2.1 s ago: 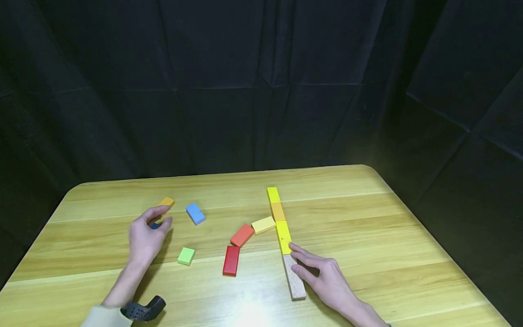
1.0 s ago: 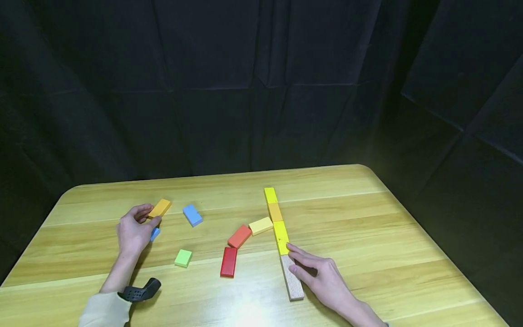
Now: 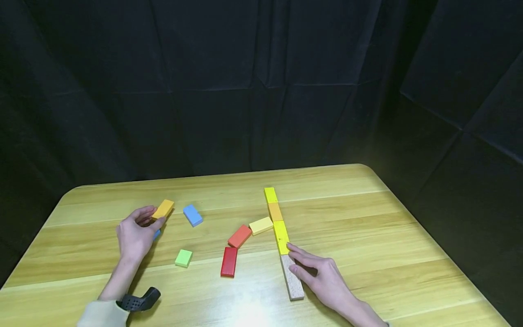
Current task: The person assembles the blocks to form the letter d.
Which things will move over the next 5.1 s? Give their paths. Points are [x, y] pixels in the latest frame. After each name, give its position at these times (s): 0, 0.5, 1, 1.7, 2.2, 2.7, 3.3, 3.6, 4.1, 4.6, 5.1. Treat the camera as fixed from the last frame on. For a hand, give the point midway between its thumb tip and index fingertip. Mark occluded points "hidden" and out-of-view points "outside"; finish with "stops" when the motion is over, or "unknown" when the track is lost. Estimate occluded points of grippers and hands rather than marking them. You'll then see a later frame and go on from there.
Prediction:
orange rectangular block: [163, 210] [173, 216] [181, 226] [195, 249] [203, 273] [205, 286] [219, 295] [220, 294] [223, 293] [228, 293] [231, 292]
left hand: [174, 210] [184, 217] [190, 226] [204, 250] [212, 273] [216, 285] [231, 293] [235, 289] [235, 289] [238, 288] [241, 288]

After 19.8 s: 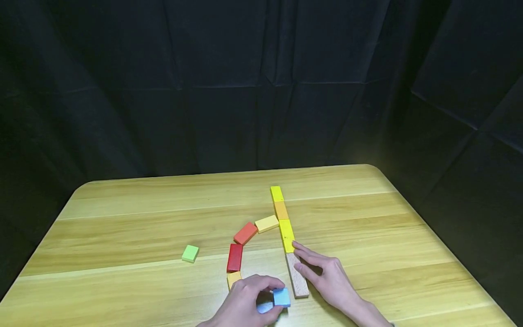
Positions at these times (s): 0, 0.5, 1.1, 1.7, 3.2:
small blue square block: [281, 297] [285, 310] stops
left hand: [291, 291] [296, 301] [295, 303] [295, 304] [207, 248]

